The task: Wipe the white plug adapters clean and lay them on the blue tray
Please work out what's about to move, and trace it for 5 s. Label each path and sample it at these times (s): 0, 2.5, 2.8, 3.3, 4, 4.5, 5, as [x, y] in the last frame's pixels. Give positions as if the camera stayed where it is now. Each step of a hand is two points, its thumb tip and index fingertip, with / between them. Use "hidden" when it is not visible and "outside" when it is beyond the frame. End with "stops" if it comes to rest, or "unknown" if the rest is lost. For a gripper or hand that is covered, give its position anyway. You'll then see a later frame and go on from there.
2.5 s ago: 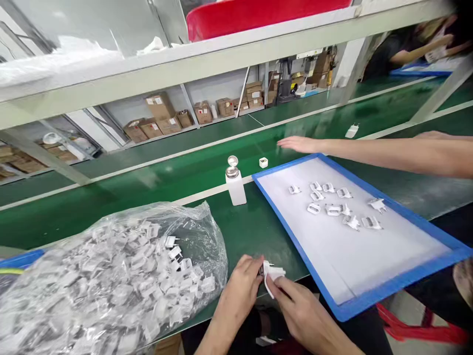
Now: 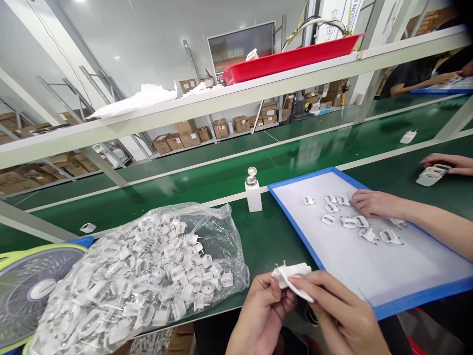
white wiping cloth: [297, 279] [307, 275] [297, 247] [284, 266] [286, 271] [281, 266] [274, 265]
white plug adapter: [280, 275] [311, 213] stops
white plug adapter: hidden [256, 248] [277, 266] [273, 265] [275, 268] [275, 268] [262, 259]
left hand: [285, 281]/[288, 278] [247, 257]/[255, 242] [270, 275]/[278, 257] [267, 270]/[277, 263] [267, 273]/[280, 267] [268, 275]/[282, 265] [261, 266]/[268, 259]
right hand: [311, 295]/[290, 275] [306, 267]/[299, 261] [300, 254]/[295, 251] [286, 279]/[271, 266] [288, 286]/[274, 272] [275, 259]/[282, 269] [277, 266]/[272, 272]

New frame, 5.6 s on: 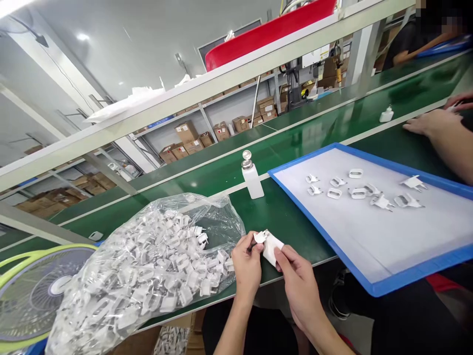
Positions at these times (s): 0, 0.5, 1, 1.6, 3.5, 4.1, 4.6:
white wiping cloth: [273, 248] [285, 260] [303, 257] [288, 269] hidden [242, 168] [242, 167]
white plug adapter: [259, 238] [276, 258] [278, 255] [270, 252] [317, 162] stops
left hand: [262, 244]/[266, 240] [288, 262]/[287, 272] [278, 257]/[287, 261] [266, 263]/[264, 247] [211, 235]/[218, 228] [204, 227]/[214, 225] [259, 240]/[269, 242]
right hand: [273, 249]/[274, 266] [294, 269]/[277, 261] [305, 266]/[306, 283] [291, 283]/[276, 276] unknown

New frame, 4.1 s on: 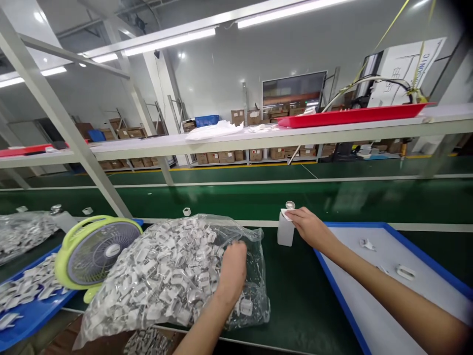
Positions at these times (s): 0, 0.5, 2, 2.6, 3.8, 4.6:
white wiping cloth: [287, 214] [287, 213] [298, 299] [301, 297] [333, 298] [338, 318]
white plug adapter: hidden hidden [288, 306] [291, 307] [291, 296] [296, 314]
left hand: [238, 255]/[245, 256] [286, 295]/[294, 302] [282, 307]/[297, 301] [282, 304]/[299, 301] [296, 300]/[295, 303] [303, 319]/[300, 314]
right hand: [288, 223]/[284, 216] [289, 223]/[286, 215] [304, 315]/[289, 297] [301, 296]/[301, 316] [334, 323]/[324, 305] [341, 329]/[342, 351]

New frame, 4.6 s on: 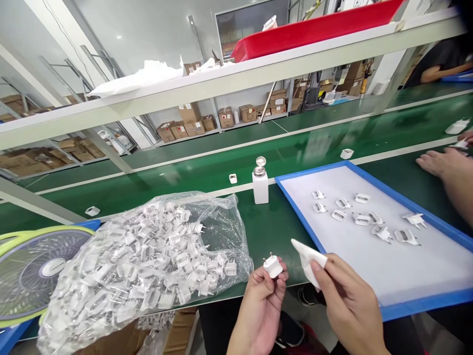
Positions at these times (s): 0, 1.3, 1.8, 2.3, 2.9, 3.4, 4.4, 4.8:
white wiping cloth: [309, 260] hidden hidden [337, 259] [290, 253] [289, 255] [303, 261] [298, 267]
white plug adapter: [273, 266] [372, 250] [363, 244] stops
white plug adapter: hidden hidden hidden [256, 243] [283, 256] [280, 255] [288, 270] [282, 265]
left hand: [277, 275]/[275, 267] [375, 263]/[353, 222] [224, 252]/[231, 250] [258, 249]/[263, 238] [284, 262]/[290, 249] [280, 262]/[288, 251] [294, 279]/[290, 267] [294, 274]/[285, 261]

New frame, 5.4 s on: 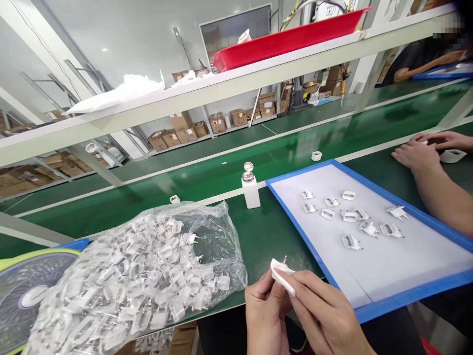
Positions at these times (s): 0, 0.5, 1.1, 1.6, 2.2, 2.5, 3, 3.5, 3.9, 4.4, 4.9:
white wiping cloth: [282, 276] [290, 279] [285, 288] [307, 272] [294, 279] [294, 294] [296, 289] [299, 293] [303, 292] [311, 300] [307, 296]
white plug adapter: [282, 268] [274, 268] [276, 272] [280, 274] [281, 283] [282, 279] [283, 278] [284, 279] [283, 283] [280, 281] [280, 286]
left hand: [287, 278]/[287, 270] [267, 273]/[277, 274] [276, 282]/[278, 279] [275, 280]/[288, 283] [279, 288]/[287, 289] [276, 282]/[288, 284] [273, 276]/[287, 286] [284, 284]/[289, 279] [279, 287]/[288, 290] [291, 287]/[283, 275] [291, 296]/[288, 276]
right hand: [295, 299]/[275, 272] [301, 297]/[284, 270] [297, 300]/[273, 280] [317, 290]/[302, 266] [307, 305]/[289, 282] [308, 311]/[288, 290] [308, 303]/[290, 284] [308, 304]/[290, 288] [315, 303]/[297, 289] [321, 308]/[302, 296] [318, 307]/[301, 284]

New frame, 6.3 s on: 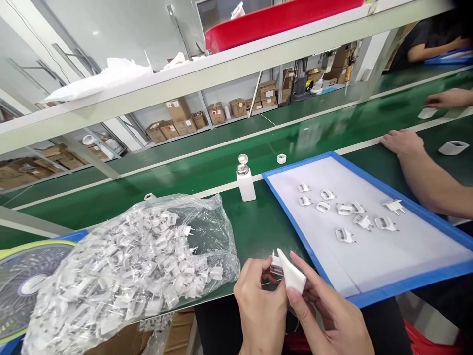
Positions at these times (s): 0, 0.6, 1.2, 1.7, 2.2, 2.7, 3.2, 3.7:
white wiping cloth: [291, 273] [363, 274] [424, 261] [472, 282] [390, 269] [309, 244] [299, 260] [288, 247]
white plug adapter: [276, 264] [300, 265] [322, 250] [327, 170] [325, 185] stops
left hand: [280, 275]/[280, 268] [314, 267]/[308, 264] [346, 249]/[337, 243] [335, 174]/[333, 162] [359, 260]/[351, 203] [309, 278]/[297, 224] [290, 267]/[289, 221] [268, 252]/[275, 219]
right hand: [291, 293]/[291, 258] [361, 281]/[359, 250] [428, 270]/[415, 237] outside [384, 288]/[391, 245] [310, 260]/[322, 250] [297, 265]/[310, 266] [289, 258]/[291, 259]

